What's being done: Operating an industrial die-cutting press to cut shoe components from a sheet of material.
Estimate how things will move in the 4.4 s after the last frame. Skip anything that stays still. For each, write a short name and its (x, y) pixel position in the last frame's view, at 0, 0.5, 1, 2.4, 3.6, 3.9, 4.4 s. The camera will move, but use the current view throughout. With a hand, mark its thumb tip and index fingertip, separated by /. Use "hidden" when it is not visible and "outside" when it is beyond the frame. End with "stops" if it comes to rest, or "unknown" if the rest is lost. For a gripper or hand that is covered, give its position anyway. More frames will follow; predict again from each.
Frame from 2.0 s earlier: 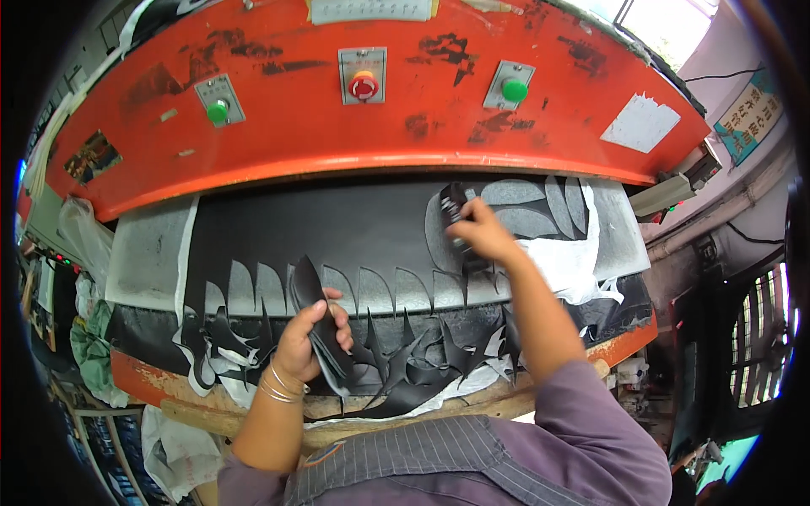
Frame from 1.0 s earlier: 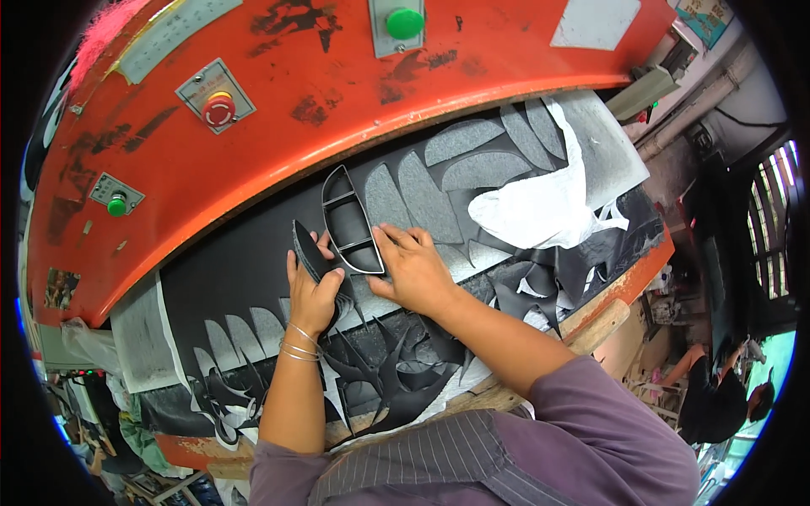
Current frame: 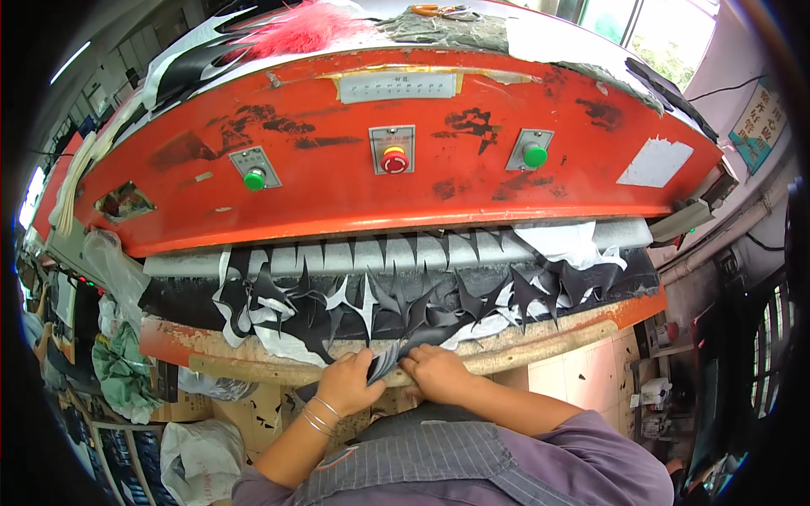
curved steel cutting die: (426, 212) (426, 212) (429, 182) (400, 208) (398, 189) (381, 185) (372, 190)
stack of cut black pieces: (380, 364) (359, 354) (321, 221) (241, 155) (314, 277) (308, 206) (338, 206)
left hand: (380, 378)/(366, 362) (361, 372)/(358, 359) (334, 219)/(342, 212) (278, 147)/(265, 139) (324, 298)/(330, 286) (321, 213)/(328, 208) (350, 220)/(352, 210)
right hand: (407, 391)/(409, 362) (404, 306)/(422, 289) (425, 197)/(438, 186) (521, 97)/(565, 91) (384, 218)/(410, 198) (379, 200)/(399, 183) (375, 237)/(395, 193)

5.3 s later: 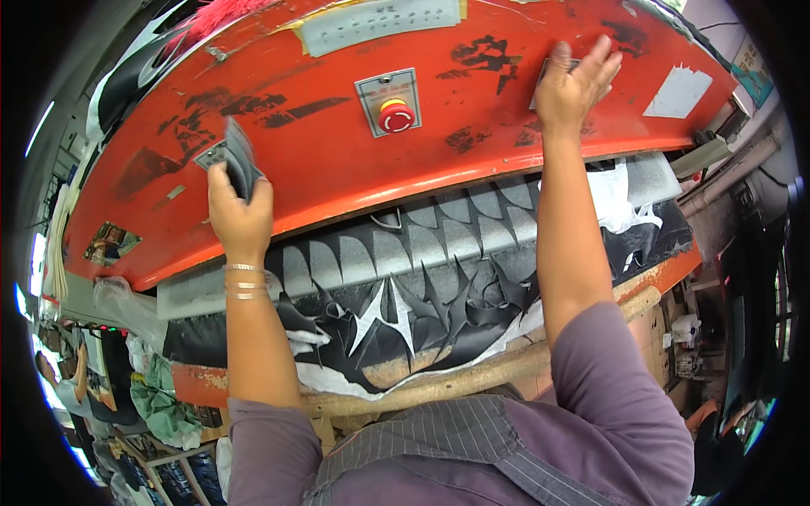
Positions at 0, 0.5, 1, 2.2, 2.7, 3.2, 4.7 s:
curved steel cutting die: (386, 219) (386, 219) (386, 219) (348, 195) hidden hidden (346, 186)
stack of cut black pieces: (239, 162) (360, 386) (350, 381) (312, 222) (222, 224) (334, 353) (301, 245)
sliding press table with white cutting board: (418, 272) (400, 274) (383, 277) stops
left hand: (247, 186)/(226, 180) (361, 409)/(343, 389) (356, 398)/(349, 385) (329, 233)/(327, 226) (261, 208)/(250, 208) (339, 376)/(323, 360) (289, 218)/(312, 218)
right hand: (557, 48)/(612, 42) (386, 417)/(387, 391) (365, 328)/(385, 295) (359, 243)/(369, 201) (519, 94)/(561, 86) (381, 363)/(386, 336) (346, 218)/(367, 190)

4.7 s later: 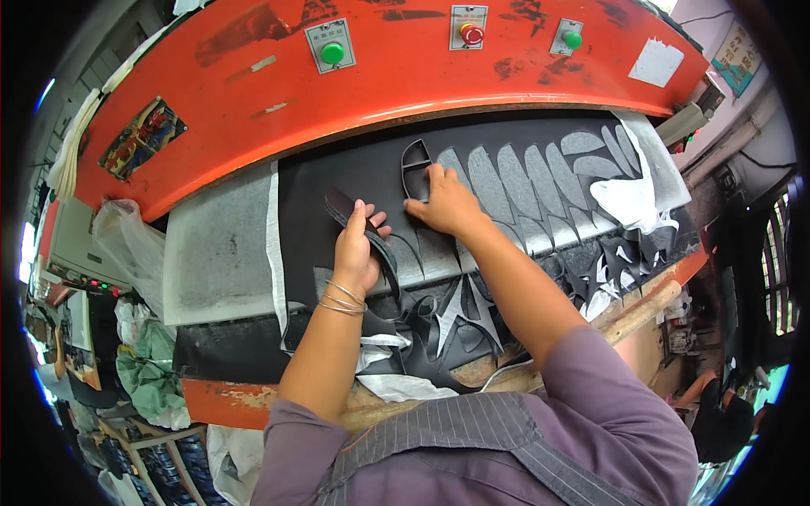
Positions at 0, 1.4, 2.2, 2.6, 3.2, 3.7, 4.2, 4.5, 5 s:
curved steel cutting die: (418, 173) (388, 184) hidden hidden (389, 185) (359, 171) (357, 185) (354, 194) hidden
stack of cut black pieces: (363, 237) (354, 222) (351, 186) (368, 390) (308, 359) (313, 233) (323, 235) (319, 236) (386, 148)
sliding press table with white cutting board: (437, 281) (437, 281) (437, 281) (435, 251) (427, 284) stops
left hand: (357, 202)/(374, 207) (373, 235)/(353, 200) (367, 228)/(344, 192) (375, 420)/(353, 395) (325, 390)/(328, 363) (324, 222)/(328, 206) (338, 236)/(338, 219) (333, 235)/(333, 218) (387, 164)/(371, 122)
right hand: (418, 208)/(438, 180) (398, 240)/(413, 193) (613, 98)/(644, 94) (404, 406)/(401, 391) (373, 221)/(411, 190) (353, 213)/(377, 180) (369, 243)/(387, 183) (362, 241)/(381, 182) (647, 81)/(659, 95)

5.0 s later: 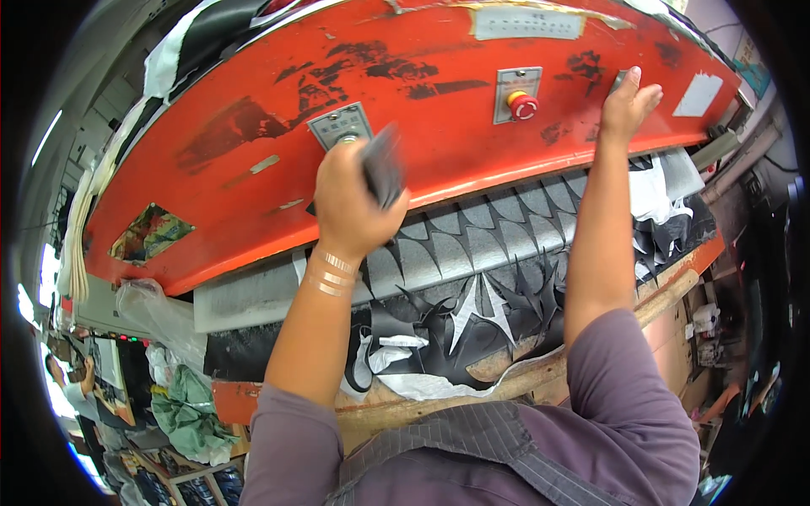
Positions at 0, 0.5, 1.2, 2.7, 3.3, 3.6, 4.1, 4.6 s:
curved steel cutting die: hidden hidden (370, 219) (343, 227) hidden hidden hidden (346, 260)
stack of cut black pieces: (381, 170) (373, 384) (314, 349) (325, 280) (410, 181) (407, 337) (388, 410) (338, 318)
sliding press table with white cutting board: (456, 281) (456, 281) (456, 281) (456, 281) (456, 281) (456, 281) (417, 300) (424, 316)
left hand: (385, 183)/(365, 148) (379, 412)/(361, 385) (335, 361)/(335, 352) (330, 270)/(329, 257) (415, 211)/(387, 175) (404, 375)/(384, 338) (392, 433)/(371, 420) (338, 315)/(330, 293)
right hand: (626, 70)/(644, 81) (427, 411)/(418, 373) (366, 262)/(399, 238) (357, 277)/(365, 238) (643, 77)/(663, 93) (565, 219)/(579, 195) (418, 427)/(417, 409) (358, 279)/(380, 245)

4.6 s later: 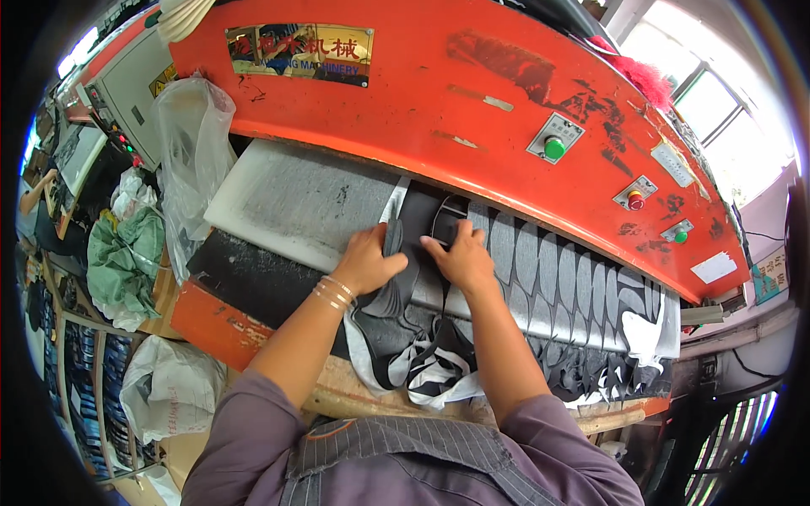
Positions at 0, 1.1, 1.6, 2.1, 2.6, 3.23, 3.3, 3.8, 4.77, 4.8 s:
curved steel cutting die: (448, 221) (420, 205) (429, 202) (408, 262) (408, 262) (408, 262) (408, 262) (448, 233) (508, 379) (508, 379)
stack of cut black pieces: (394, 266) (367, 230) (367, 224) (605, 274) (415, 362) (395, 370) (390, 354) (409, 293) (281, 427) (283, 433)
sliding press table with white cutting board: (443, 310) (443, 310) (443, 310) (443, 310) (443, 310) (451, 294) (442, 289) (478, 304) stops
left hand: (399, 263)/(398, 238) (380, 236)/(382, 221) (376, 229)/(379, 203) (578, 288)/(584, 250) (402, 392)/(388, 361) (379, 399)/(362, 371) (379, 384)/(362, 354) (403, 315)/(395, 270) (234, 410)/(244, 391) (229, 412)/(241, 400)
right hand: (433, 243)/(465, 227) (403, 264)/(443, 217) (404, 264)/(446, 213) (707, 278)/(703, 286) (540, 365)/(548, 349) (410, 418)/(420, 398) (415, 384)/(420, 371) (434, 227)/(448, 214) (542, 337)/(540, 320) (569, 317)/(568, 305)

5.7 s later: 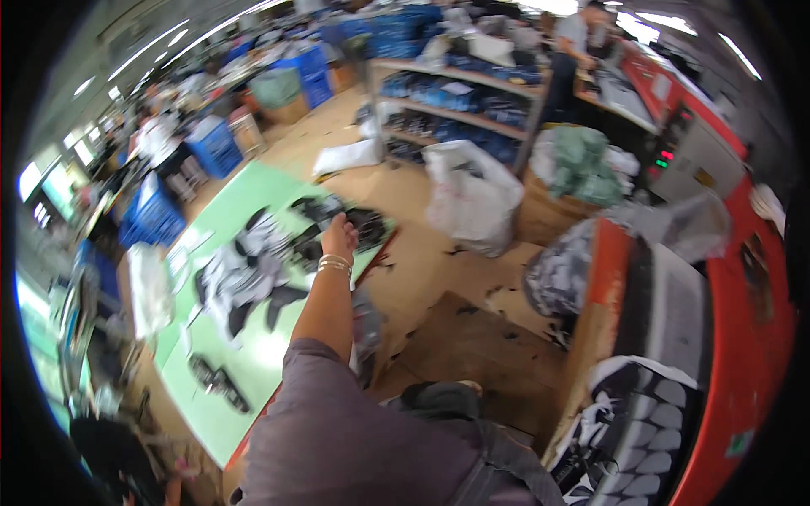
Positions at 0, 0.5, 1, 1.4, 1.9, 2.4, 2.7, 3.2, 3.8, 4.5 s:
curved steel cutting die: (590, 427) (590, 427) (590, 427) (590, 427) (590, 427) (590, 427) (596, 419) (666, 359) (670, 348) (668, 341)
black sheet of material: (633, 443) (620, 445) (621, 446) (621, 462) (615, 468) (610, 474) (613, 461) stops
left hand: (342, 214)/(346, 216) (657, 329)/(662, 315) (666, 325)/(667, 318) (660, 311)/(658, 307) (633, 304)/(634, 299) (630, 386)/(653, 380) (590, 383)/(610, 383) (651, 330)/(666, 320) (634, 339)/(652, 333) (673, 400)/(676, 401)
right hand: (658, 435)/(663, 431) outside outside outside outside outside (576, 418)/(603, 427) (651, 386)/(663, 360) (634, 360)/(653, 368) unknown

